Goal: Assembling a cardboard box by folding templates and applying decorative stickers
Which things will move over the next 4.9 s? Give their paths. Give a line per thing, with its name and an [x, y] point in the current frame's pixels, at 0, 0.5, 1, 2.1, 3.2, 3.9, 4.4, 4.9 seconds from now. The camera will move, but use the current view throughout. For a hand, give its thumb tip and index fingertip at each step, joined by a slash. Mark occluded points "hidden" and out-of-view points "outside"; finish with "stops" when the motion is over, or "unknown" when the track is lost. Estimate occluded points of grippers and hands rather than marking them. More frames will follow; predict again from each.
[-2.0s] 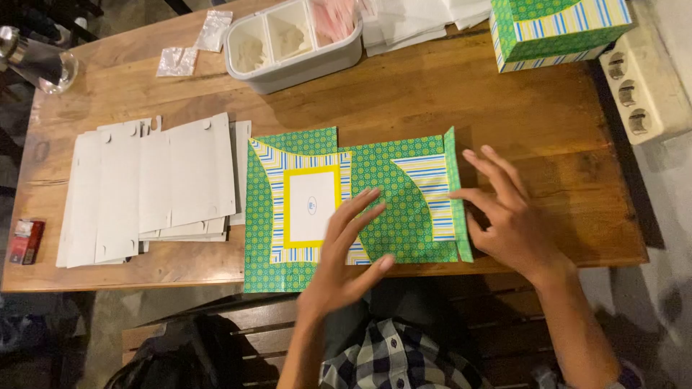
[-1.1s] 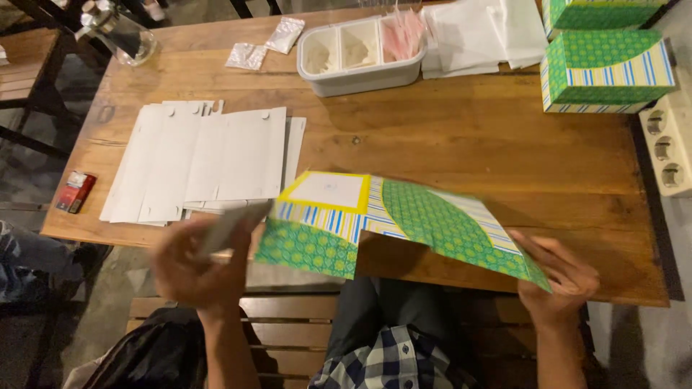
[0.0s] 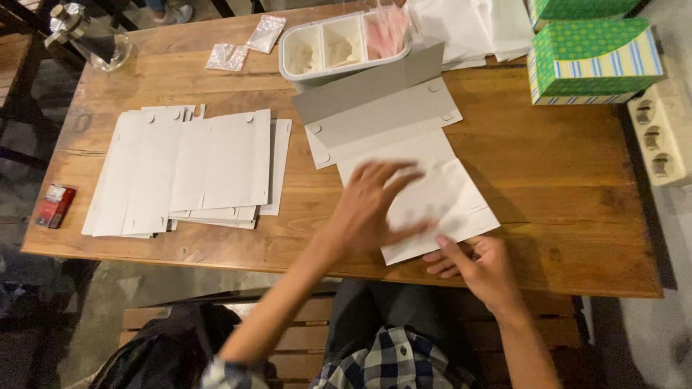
left hand: [429, 227]/[425, 174] [383, 266]/[391, 250] [385, 241]/[384, 223] [446, 252]/[445, 244] [455, 261]/[457, 241] [453, 254]/[453, 243] [452, 256]/[449, 248] [439, 261]/[440, 253]
right hand: [435, 241]/[432, 250] [444, 235]/[444, 243] [455, 241]/[446, 253] [499, 222]/[497, 219] [465, 247]/[473, 223] [455, 229]/[475, 193] [455, 244]/[466, 201] [452, 255]/[461, 207]

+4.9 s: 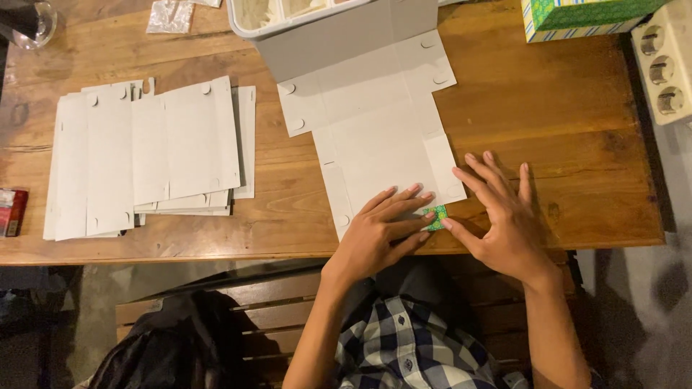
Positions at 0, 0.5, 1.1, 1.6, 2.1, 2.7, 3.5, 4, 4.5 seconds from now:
left hand: [430, 234]/[430, 225] [433, 233]/[431, 223] [431, 235]/[431, 227] [432, 235]/[432, 224] [432, 237]/[431, 225] [361, 276]/[330, 250] [358, 245]/[356, 223] [360, 245]/[352, 210] [360, 243]/[351, 210]
right hand: [443, 224]/[451, 172] [438, 200]/[457, 164] [440, 224]/[455, 166] [448, 233]/[454, 167] [439, 204]/[457, 164] [410, 228]/[404, 226] [372, 232]/[401, 219] stops

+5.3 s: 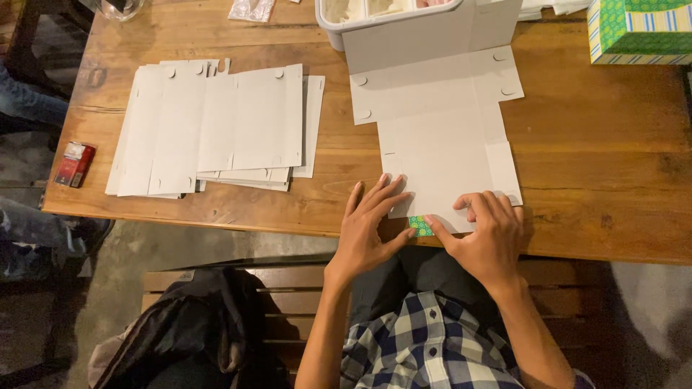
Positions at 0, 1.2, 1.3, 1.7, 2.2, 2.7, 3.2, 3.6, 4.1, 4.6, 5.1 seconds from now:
left hand: [416, 234]/[411, 195] [415, 229]/[408, 190] [413, 224]/[408, 189] [415, 224]/[412, 198] [402, 238]/[410, 220] [416, 211]/[400, 208] [419, 217]/[419, 202] [486, 233]/[458, 187] [501, 240]/[487, 196] stops
right hand: [425, 219]/[459, 211] [428, 219]/[457, 212] [428, 218]/[457, 211] [428, 218]/[460, 211] [514, 219]/[473, 211] [508, 204]/[513, 203] [494, 199]/[511, 193] [498, 204]/[496, 195] [500, 201]/[506, 172] [496, 184]/[509, 154] [498, 201]/[502, 157]

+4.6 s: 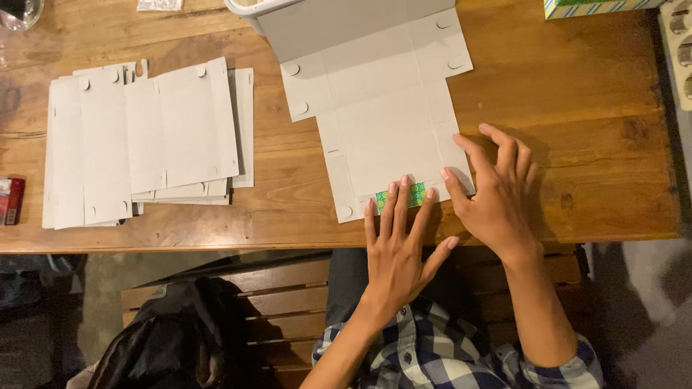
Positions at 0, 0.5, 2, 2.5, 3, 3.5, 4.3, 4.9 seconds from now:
left hand: [457, 241]/[433, 191] [456, 237]/[433, 191] [457, 237]/[434, 191] [457, 237]/[433, 191] [456, 238]/[433, 191] [420, 258]/[391, 199] [354, 217]/[342, 189] [356, 210]/[337, 179]
right hand: [445, 174]/[457, 139] [450, 192]/[448, 145] [452, 196]/[447, 145] [449, 184]/[449, 147] [451, 190]/[447, 150] [418, 205]/[404, 195] [376, 204]/[402, 195] [376, 204]/[402, 195]

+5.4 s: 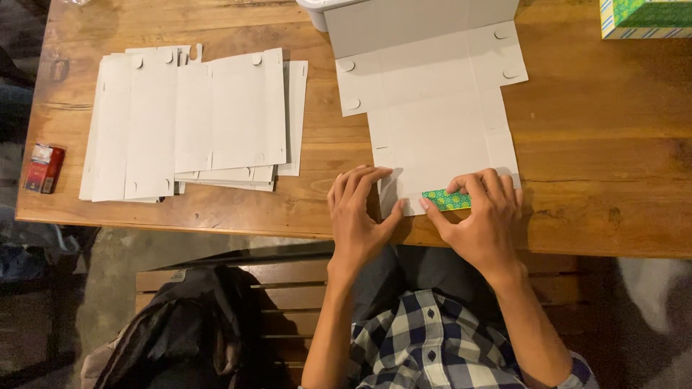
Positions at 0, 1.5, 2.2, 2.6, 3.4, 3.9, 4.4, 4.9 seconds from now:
left hand: [402, 203]/[390, 173] [407, 212]/[391, 177] [420, 224]/[402, 203] [393, 230]/[411, 227] [384, 238]/[410, 226] [393, 237]/[409, 237] [405, 224]/[400, 215] [406, 240]/[412, 232]
right hand: [423, 203]/[452, 197] [422, 203]/[452, 196] [516, 207]/[515, 201] [516, 209]/[513, 201] [509, 215]/[504, 190] [508, 212]/[502, 194] [506, 209]/[497, 201] [521, 217]/[498, 217]

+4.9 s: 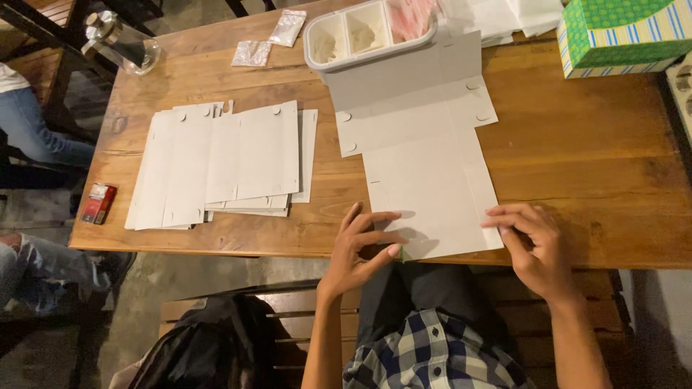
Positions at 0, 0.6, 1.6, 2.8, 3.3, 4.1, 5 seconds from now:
green and white cardboard box template: [418, 143] [427, 167] [430, 164] [429, 152] stops
left hand: [399, 247]/[405, 242] [412, 271]/[415, 242] [488, 263]/[471, 192] [458, 241]/[473, 206] [458, 240]/[473, 204] [466, 234]/[470, 196] [469, 240]/[469, 197]
right hand: [505, 228]/[484, 229] [526, 234]/[502, 216] [495, 228]/[486, 211] [500, 211]/[484, 198] [477, 189]/[484, 173] [476, 215]/[482, 183] [476, 202]/[482, 168]

